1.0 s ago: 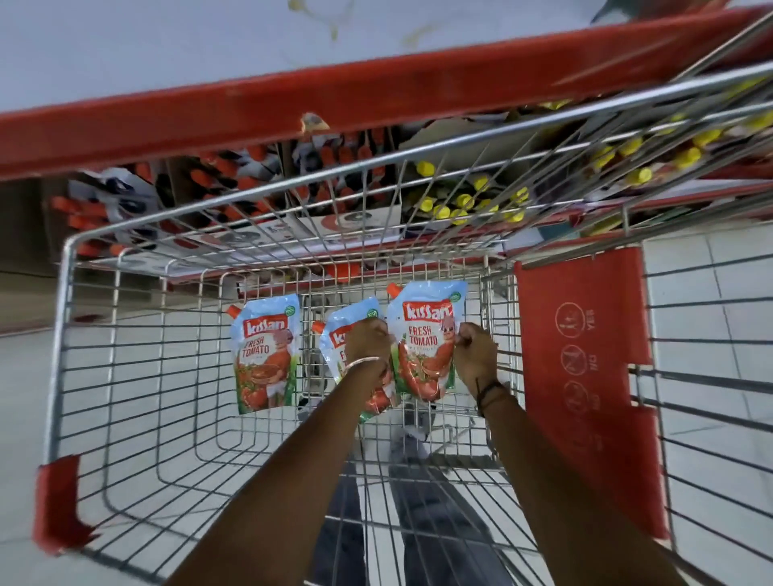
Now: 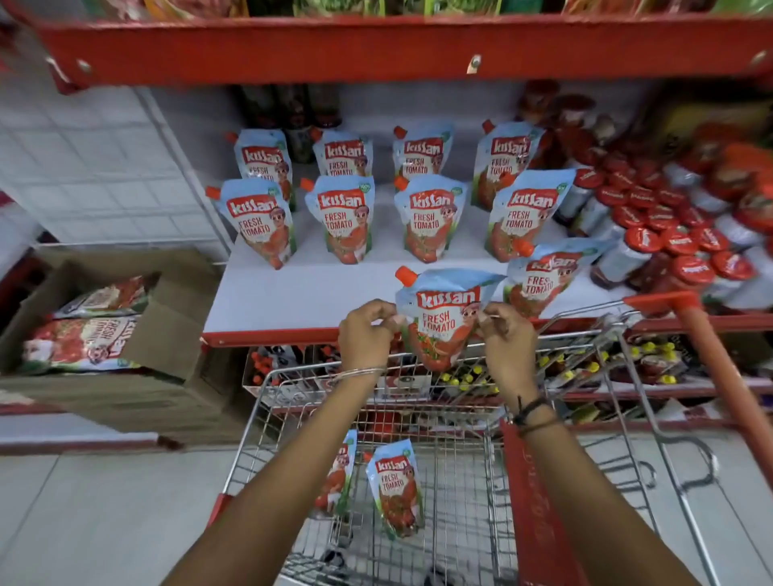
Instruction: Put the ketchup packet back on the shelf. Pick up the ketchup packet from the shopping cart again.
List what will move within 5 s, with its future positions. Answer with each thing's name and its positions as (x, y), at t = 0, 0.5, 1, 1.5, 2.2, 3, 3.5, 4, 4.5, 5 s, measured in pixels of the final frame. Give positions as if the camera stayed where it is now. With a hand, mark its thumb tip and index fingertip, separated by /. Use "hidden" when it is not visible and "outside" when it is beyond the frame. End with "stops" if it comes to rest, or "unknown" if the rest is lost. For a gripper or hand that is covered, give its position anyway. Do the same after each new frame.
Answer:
Kissan ketchup pouch: (442, 317) (443, 279) (441, 288) (465, 290) stops
Kissan ketchup pouch: (395, 487) (395, 487) (395, 487) (395, 487) (394, 488) (364, 427) (345, 300) (347, 290) (351, 290) (361, 287)
left hand: (404, 319)/(404, 319) (405, 276)/(406, 273) (406, 281)/(406, 281) (374, 399)/(371, 395) (392, 497)/(378, 498) (351, 448)/(338, 439) (318, 312)/(301, 298) (319, 294)/(302, 285) (324, 304)/(307, 287) (303, 439)/(306, 431)
right hand: (482, 314)/(474, 314) (482, 274)/(475, 272) (476, 286)/(473, 281) (436, 415)/(434, 408) (405, 486)/(412, 491) (379, 438)/(381, 432) (357, 311)/(367, 306) (354, 296)/(363, 294) (345, 306)/(367, 289) (342, 445)/(350, 433)

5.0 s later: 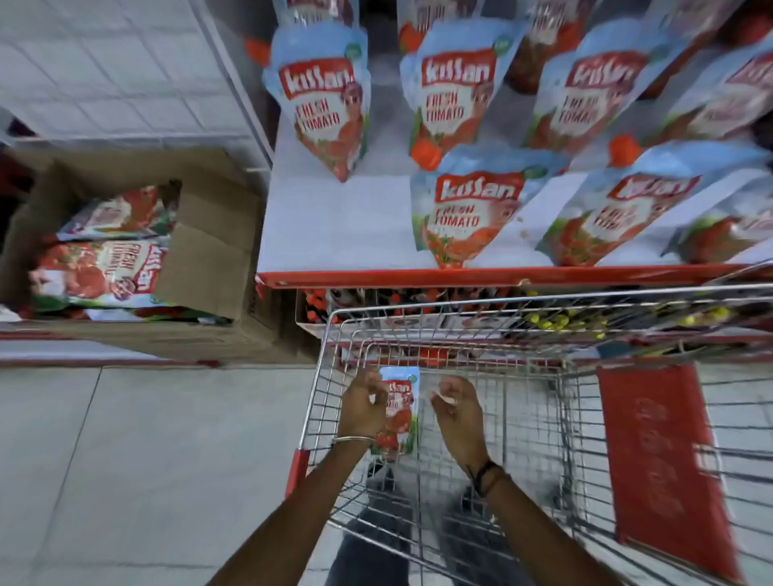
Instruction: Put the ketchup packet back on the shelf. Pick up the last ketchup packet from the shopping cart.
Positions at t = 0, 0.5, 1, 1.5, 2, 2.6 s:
Kissan ketchup pouch: (397, 410) (393, 405) (402, 410) (398, 378) (329, 246) (329, 210)
left hand: (386, 392)/(386, 382) (376, 412)/(371, 422) (392, 427)/(390, 429) (377, 403)/(369, 393) (301, 284)/(287, 276) (301, 230)/(292, 223)
right hand: (431, 400)/(438, 385) (401, 415)/(411, 420) (412, 418)/(422, 420) (419, 398)/(427, 390) (362, 264)/(387, 245) (349, 217)/(370, 213)

